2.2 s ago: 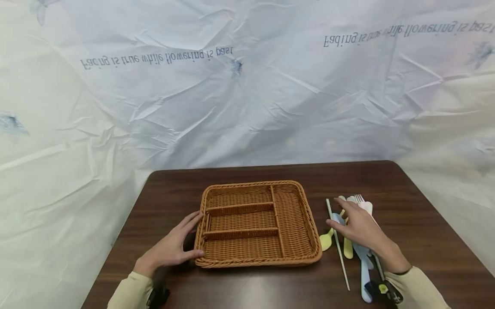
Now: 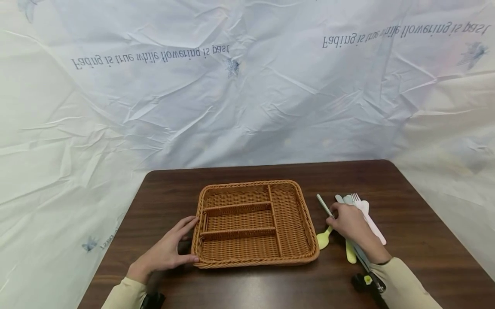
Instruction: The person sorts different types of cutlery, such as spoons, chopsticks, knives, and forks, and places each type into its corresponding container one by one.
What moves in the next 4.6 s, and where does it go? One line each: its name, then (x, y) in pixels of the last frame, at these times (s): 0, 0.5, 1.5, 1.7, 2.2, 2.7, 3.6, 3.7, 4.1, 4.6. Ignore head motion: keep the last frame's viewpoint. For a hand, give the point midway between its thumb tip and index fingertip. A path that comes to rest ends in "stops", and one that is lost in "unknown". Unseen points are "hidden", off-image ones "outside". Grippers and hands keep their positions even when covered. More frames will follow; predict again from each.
pale green chopstick: (332, 215) (333, 210) (328, 202) (324, 200) (311, 192) (299, 191) (288, 202) (288, 203) (285, 204) (277, 210)
right hand: (333, 219) (335, 209) (325, 183) (322, 180) (311, 171) (300, 170) (288, 184) (287, 185) (284, 185) (281, 189)

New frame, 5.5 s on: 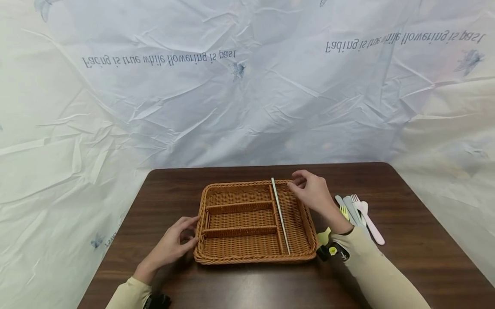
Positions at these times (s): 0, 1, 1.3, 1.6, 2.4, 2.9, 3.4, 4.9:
right hand: (292, 181) (336, 183) (344, 186) (350, 190) (356, 199) (357, 202) (363, 208) (366, 216)

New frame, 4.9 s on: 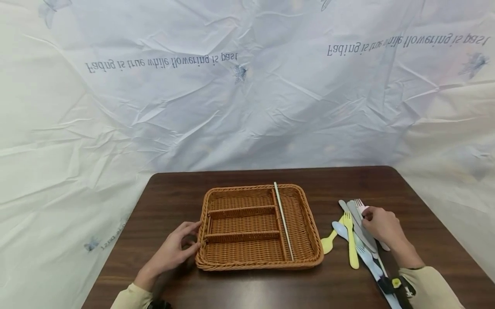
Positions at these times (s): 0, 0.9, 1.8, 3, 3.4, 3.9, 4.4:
pale green chopstick: (381, 260) (375, 249) (373, 240) (335, 201) (324, 205) (314, 205) (309, 199)
right hand: (370, 220) (367, 222) (363, 210) (334, 176) (322, 174) (310, 173) (303, 170)

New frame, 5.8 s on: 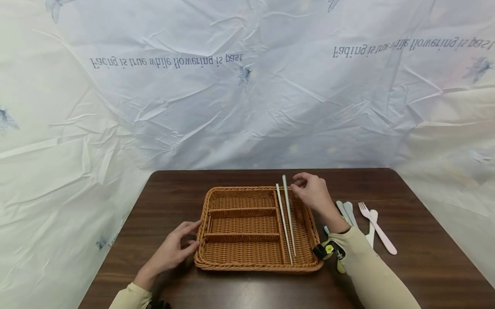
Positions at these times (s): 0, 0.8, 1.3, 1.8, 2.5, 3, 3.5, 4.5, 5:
right hand: (294, 183) (301, 183) (307, 183) (319, 185) (344, 195) (363, 206) (369, 210) (376, 219) (377, 221)

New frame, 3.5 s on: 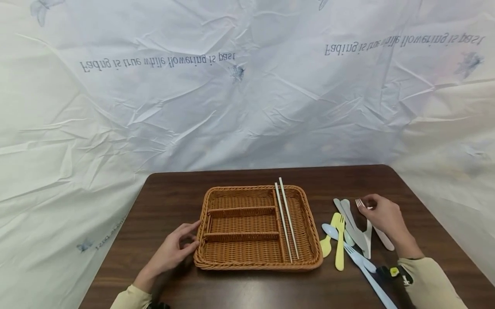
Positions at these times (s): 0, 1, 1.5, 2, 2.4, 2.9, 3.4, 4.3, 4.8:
pink plastic fork: (378, 231) (373, 223) (374, 222) (371, 215) (358, 209) (341, 204) (318, 201) (270, 206) (250, 218)
right hand: (366, 206) (372, 215) (374, 216) (368, 208) (355, 202) (337, 196) (313, 194) (264, 204) (243, 216)

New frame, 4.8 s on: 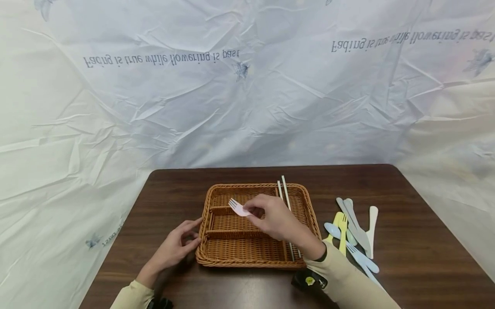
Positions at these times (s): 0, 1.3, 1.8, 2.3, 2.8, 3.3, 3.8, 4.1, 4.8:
pink plastic fork: (253, 217) (244, 249) stops
right hand: (246, 216) (244, 226) (256, 219) (280, 207) (307, 203) (331, 204) (347, 210) (348, 216) (344, 226)

